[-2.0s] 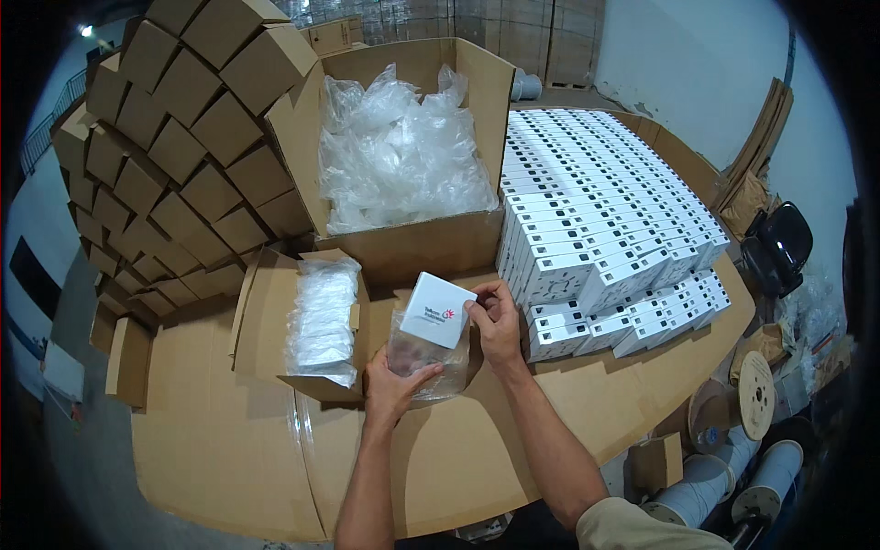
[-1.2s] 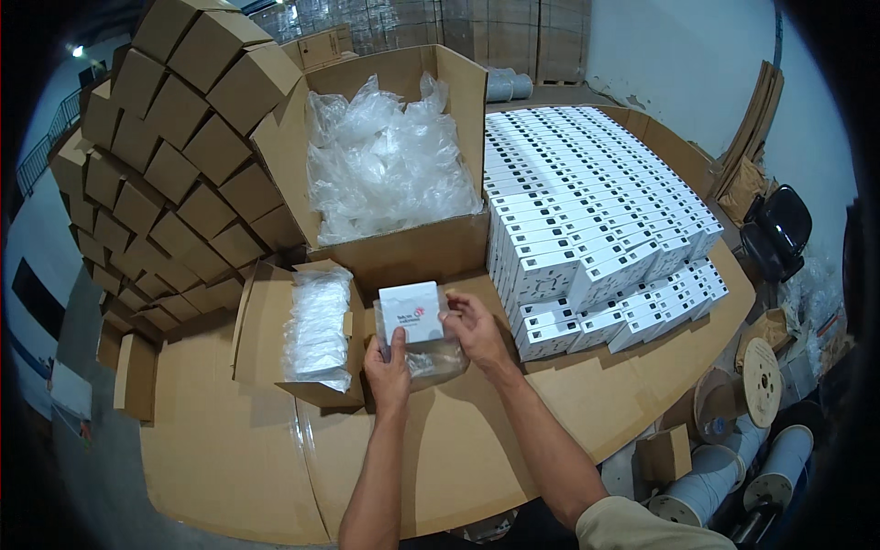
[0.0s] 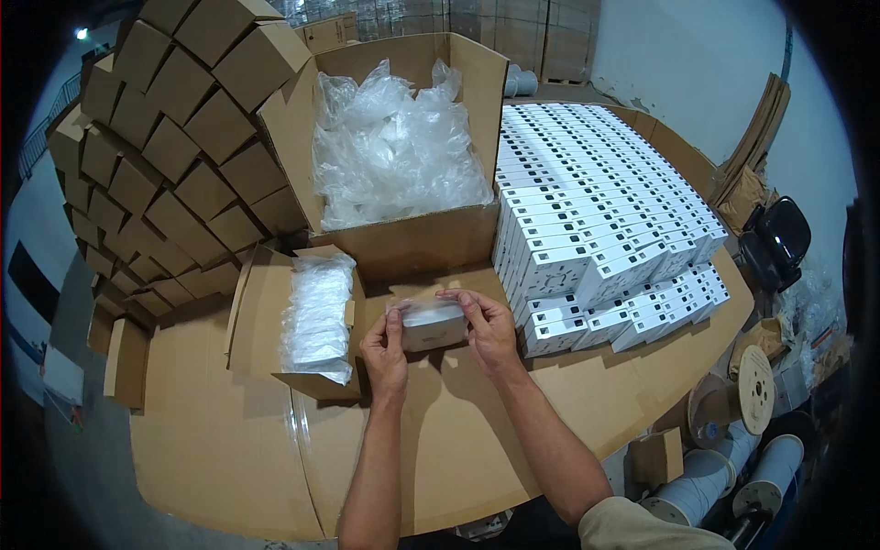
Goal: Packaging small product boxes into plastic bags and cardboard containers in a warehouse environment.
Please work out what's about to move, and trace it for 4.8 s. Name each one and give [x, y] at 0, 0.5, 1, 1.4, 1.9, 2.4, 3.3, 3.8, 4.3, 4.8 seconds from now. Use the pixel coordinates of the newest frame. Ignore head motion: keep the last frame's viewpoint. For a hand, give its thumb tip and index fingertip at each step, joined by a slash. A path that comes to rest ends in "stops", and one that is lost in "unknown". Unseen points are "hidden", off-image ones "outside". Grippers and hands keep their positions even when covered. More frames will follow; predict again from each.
small white product box with red logo: [433, 326] [432, 327] [435, 329] [437, 327] [433, 327] [438, 324] [433, 322] [351, 321] [316, 342] [317, 358]
clear plastic bag: [432, 322] [431, 321] [432, 325] [433, 324] [429, 325] [437, 323] [429, 321] [348, 320] [313, 343] [316, 359]
left hand: [392, 311]/[408, 307] [427, 325]/[419, 312] [415, 314]/[409, 320] [410, 308]/[404, 317] [409, 308]/[398, 312] [437, 329]/[435, 310] [436, 347]/[406, 321] [448, 450]/[410, 412] [450, 466]/[415, 428] [450, 465]/[415, 428]
right hand: [463, 294]/[445, 293] [448, 320]/[444, 299] [450, 309]/[452, 312] [460, 315]/[456, 286] [449, 324]/[442, 309] [450, 322]/[445, 310] [456, 325]/[453, 308] [386, 339]/[384, 318] [362, 361]/[339, 335] [339, 412]/[316, 354]

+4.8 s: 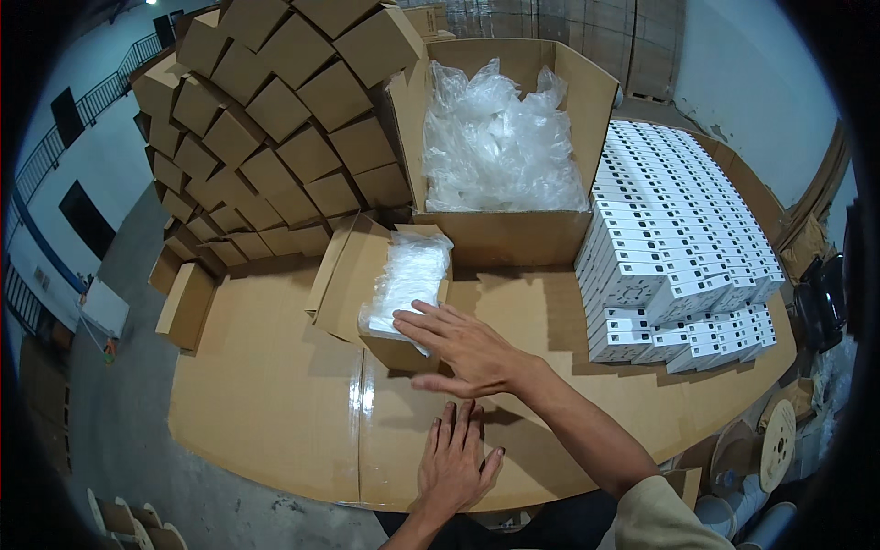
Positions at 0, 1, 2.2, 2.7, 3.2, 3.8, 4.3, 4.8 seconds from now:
small white product box with red logo: [396, 326] [396, 326] [430, 404] hidden hidden hidden hidden hidden
clear plastic bag: [395, 326] [395, 326] [430, 404] hidden hidden hidden hidden hidden
small cardboard carton with hinged lid: [406, 302] [406, 302] [494, 399] [505, 405] [513, 414] stops
left hand: [500, 452]/[477, 410] [448, 365]/[355, 358] [458, 438]/[405, 369] [468, 441]/[438, 392] [449, 460]/[428, 403] [458, 445]/[444, 413] [462, 452]/[446, 433] [461, 449]/[447, 434]
right hand: [415, 381]/[404, 324] [513, 411]/[513, 352] [529, 435]/[574, 388] [545, 424]/[568, 409] [549, 428]/[577, 403] [528, 454]/[542, 443] [535, 454]/[543, 447] [588, 422]/[595, 413]

